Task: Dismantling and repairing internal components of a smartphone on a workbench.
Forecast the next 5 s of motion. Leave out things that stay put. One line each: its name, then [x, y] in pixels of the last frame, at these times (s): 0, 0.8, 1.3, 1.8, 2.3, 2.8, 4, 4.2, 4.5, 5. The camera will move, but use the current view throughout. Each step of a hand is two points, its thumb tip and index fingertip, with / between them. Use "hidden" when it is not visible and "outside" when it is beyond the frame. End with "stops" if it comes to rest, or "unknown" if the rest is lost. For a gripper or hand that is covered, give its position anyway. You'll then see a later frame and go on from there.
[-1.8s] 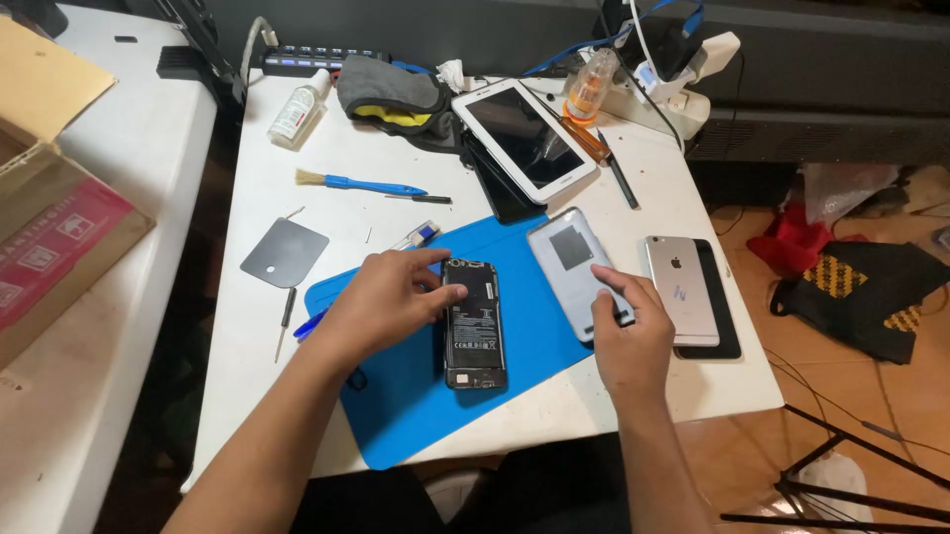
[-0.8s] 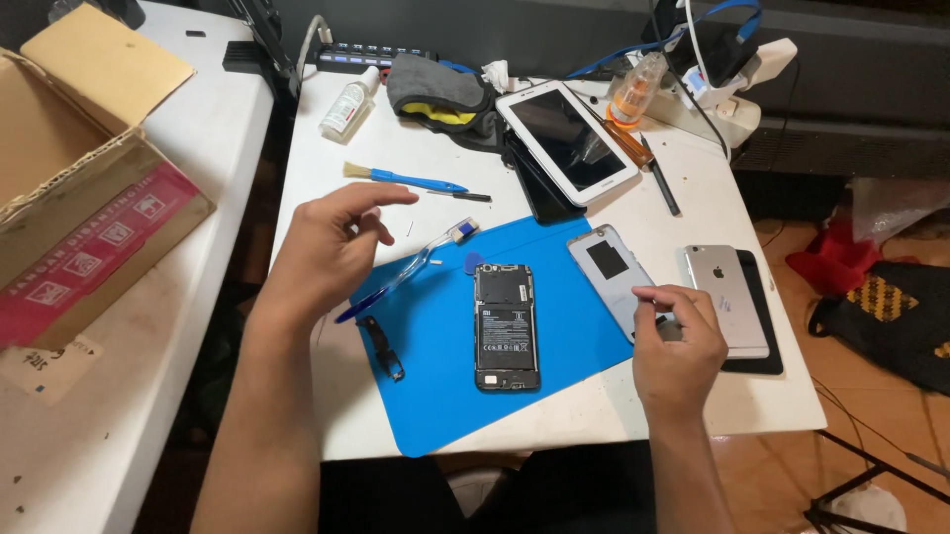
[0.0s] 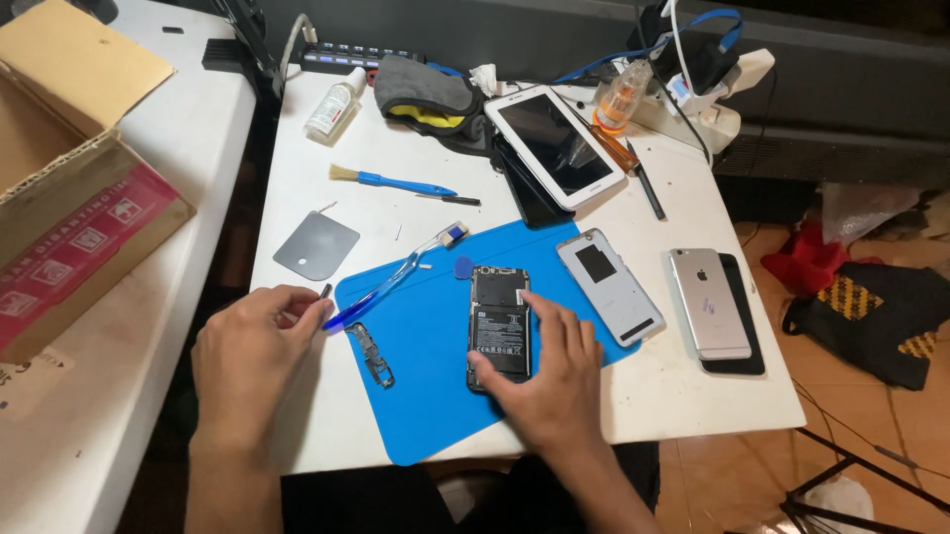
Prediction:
opened black smartphone with exposed battery: [500, 328] [510, 338] [508, 345] [493, 360] [491, 360] [488, 360] [507, 370] stops
small black precision screwdriver: [324, 295] [320, 283] [310, 278] [315, 284] [299, 280] [334, 284] [483, 323] [485, 323] [486, 328] hidden
left hand: [328, 307]/[314, 306] [325, 300]/[324, 266] [320, 295]/[316, 272] [309, 304]/[321, 276] [306, 293]/[308, 272] [355, 295]/[324, 260] [483, 332]/[495, 323] [478, 332]/[498, 326] [481, 328]/[495, 316] [487, 327]/[507, 317]
right hand: [478, 358]/[527, 296] [494, 382]/[521, 318] [500, 383]/[515, 319] [488, 414]/[496, 338] [486, 403]/[498, 341] [486, 404]/[490, 346] [486, 400]/[497, 336] [494, 390]/[498, 335] [511, 344]/[522, 320] [474, 326]/[481, 319]

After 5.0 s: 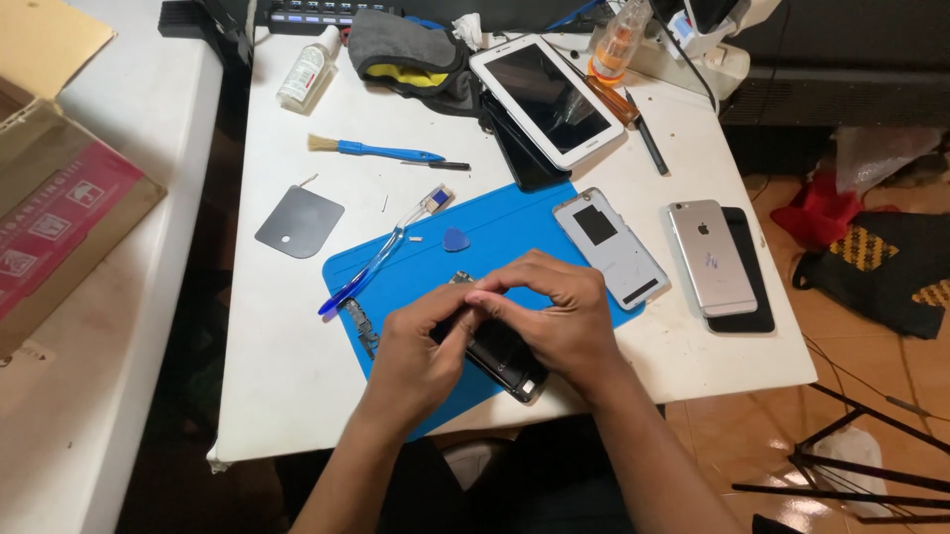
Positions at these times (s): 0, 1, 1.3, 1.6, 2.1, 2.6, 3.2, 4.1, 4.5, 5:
small black precision screwdriver: hidden hidden hidden hidden hidden hidden [468, 285] [431, 281] [431, 281] [357, 287]
left hand: [482, 298]/[503, 288] [473, 309]/[482, 307] [471, 294]/[486, 276] [487, 302]/[483, 259] [487, 306]/[469, 254] [480, 306]/[477, 258] [481, 291]/[478, 261] [458, 285]/[441, 259] [455, 284]/[435, 258] [384, 282]/[359, 268]
right hand: [467, 298]/[474, 291] [468, 300]/[465, 303] [469, 297]/[472, 288] [482, 292]/[472, 290] [461, 293]/[483, 277] [469, 296]/[470, 281] [499, 294]/[489, 281] [499, 284]/[507, 281] [510, 272]/[516, 270] [470, 224]/[475, 222]

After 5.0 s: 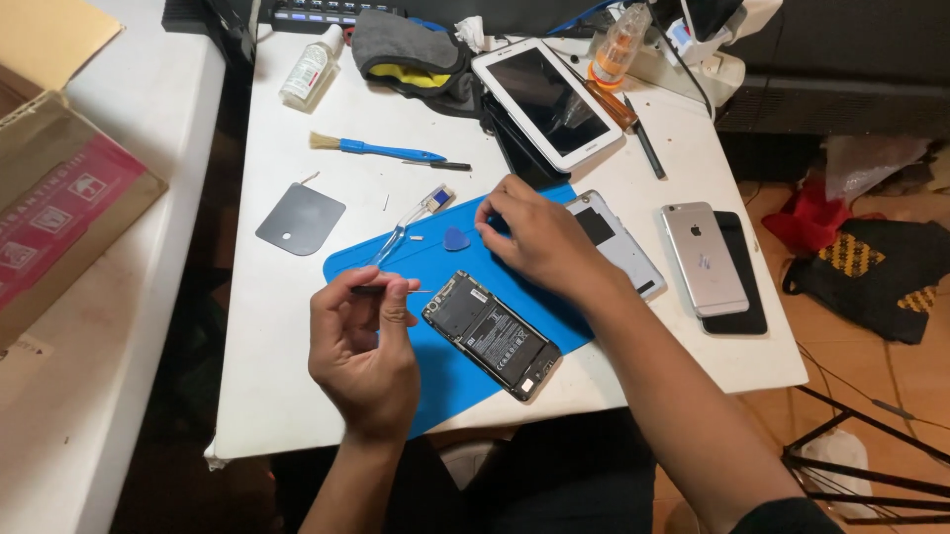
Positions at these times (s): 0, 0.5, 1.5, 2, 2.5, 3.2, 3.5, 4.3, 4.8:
small black precision screwdriver: [373, 288] [382, 265] [485, 273] [496, 280] hidden hidden hidden hidden hidden
left hand: [399, 284]/[375, 270] [410, 263]/[399, 252] [501, 276]/[501, 268] [512, 291]/[513, 288] [507, 283]/[494, 284] [521, 300]/[490, 294] [510, 293]/[490, 293] [514, 292]/[498, 303] [518, 301]/[495, 304]
right hand: [482, 229]/[486, 226] [508, 229]/[495, 225] [485, 278]/[496, 278] [486, 265]/[489, 261] [490, 281]/[497, 269] [493, 292]/[479, 278] [491, 295]/[471, 278] [489, 285]/[472, 274] [487, 286]/[464, 276]

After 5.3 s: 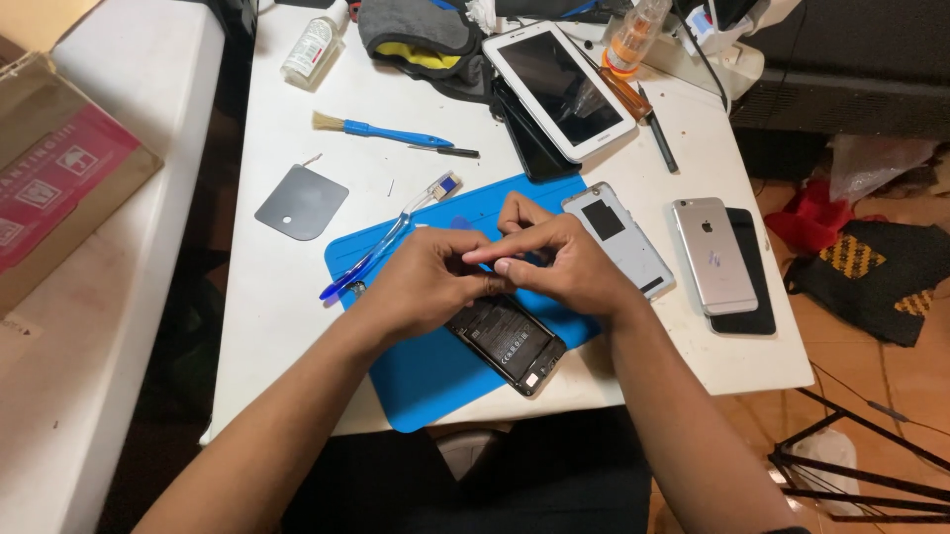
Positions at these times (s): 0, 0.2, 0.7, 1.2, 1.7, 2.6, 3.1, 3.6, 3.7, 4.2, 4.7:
small black precision screwdriver: hidden hidden [491, 262] [478, 244] [463, 233] [435, 201] [415, 195] [420, 199] [437, 209] [460, 230] [408, 195]
left hand: [516, 284]/[501, 280] [517, 281]/[490, 269] [513, 271]/[486, 266] [504, 256]/[480, 256] [489, 234]/[478, 229] [451, 209]/[450, 184] [429, 199]/[433, 183] [440, 207]/[433, 198] [456, 216]/[448, 208] [467, 233]/[470, 221] [420, 196]/[425, 188]
right hand: [493, 266]/[469, 250] [490, 264]/[473, 242] [493, 257]/[479, 235] [516, 266]/[513, 258] [504, 278]/[491, 271] [483, 278]/[474, 269] [485, 290]/[470, 263] [490, 289]/[479, 258] [487, 288]/[477, 261] [484, 292]/[479, 266] [486, 279]/[475, 267]

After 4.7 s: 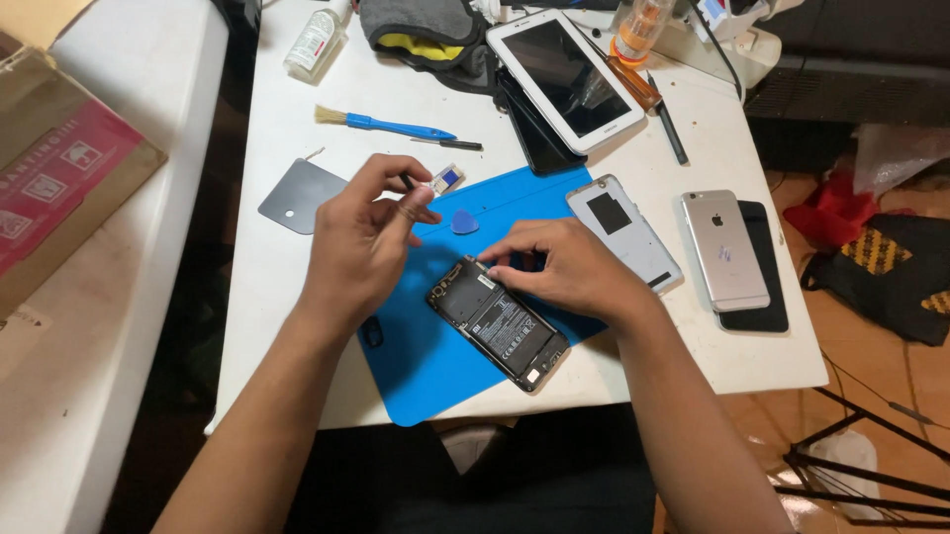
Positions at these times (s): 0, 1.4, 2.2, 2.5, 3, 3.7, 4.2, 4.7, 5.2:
opened black smartphone with exposed battery: [497, 323] [489, 313] [493, 313] [495, 321] [487, 342] [504, 347] [501, 346] [502, 344] [487, 334]
small black precision screwdriver: [411, 187] [426, 299] [444, 305] [460, 313] hidden hidden hidden hidden [427, 304]
left hand: [423, 188]/[428, 179] [437, 307]/[439, 287] [436, 319]/[458, 276] [456, 323]/[479, 310] [456, 318]/[463, 333] [466, 315]/[467, 325] [450, 318]/[451, 337] [462, 310]/[442, 335] [462, 300]/[437, 323]
right hand: [492, 273]/[481, 261] [478, 359]/[457, 258] [481, 353]/[456, 262] [475, 328]/[459, 268] [446, 323]/[445, 306] [454, 323]/[452, 307] [455, 326]/[425, 300] [467, 307]/[437, 291] [460, 336]/[442, 295]

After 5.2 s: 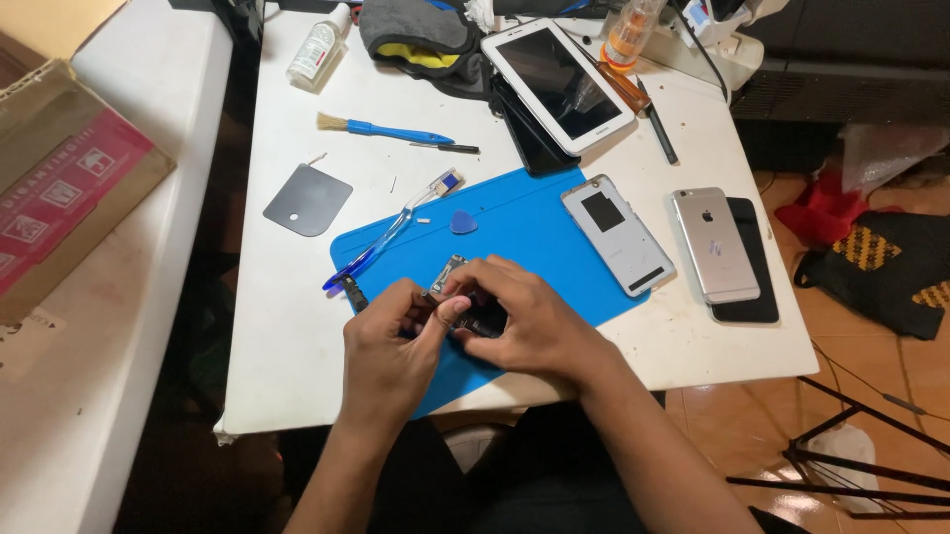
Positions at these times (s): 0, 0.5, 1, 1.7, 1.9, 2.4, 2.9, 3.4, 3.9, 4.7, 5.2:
small black precision screwdriver: [427, 301] [417, 298] [406, 298] [409, 302] [406, 299] [407, 298] [416, 300] [397, 302] [391, 302] [400, 300] [400, 297]
left hand: [461, 296]/[437, 319] [451, 287]/[438, 305] [442, 285]/[437, 301] [440, 289]/[435, 304] [440, 290]/[433, 302] [437, 289]/[436, 294] [436, 290]/[438, 281] [421, 295]/[416, 283] [416, 291]/[411, 281] [425, 294]/[423, 281] [417, 293]/[368, 234]
right hand: [459, 332]/[442, 292] [455, 330]/[443, 299] [456, 331]/[441, 303] [497, 208]/[515, 173] [502, 198]/[516, 173] [493, 255]/[485, 245] [491, 282]/[483, 268] [471, 322]/[466, 263] [468, 347]/[460, 273] [480, 360]/[464, 291] [491, 363]/[467, 291]

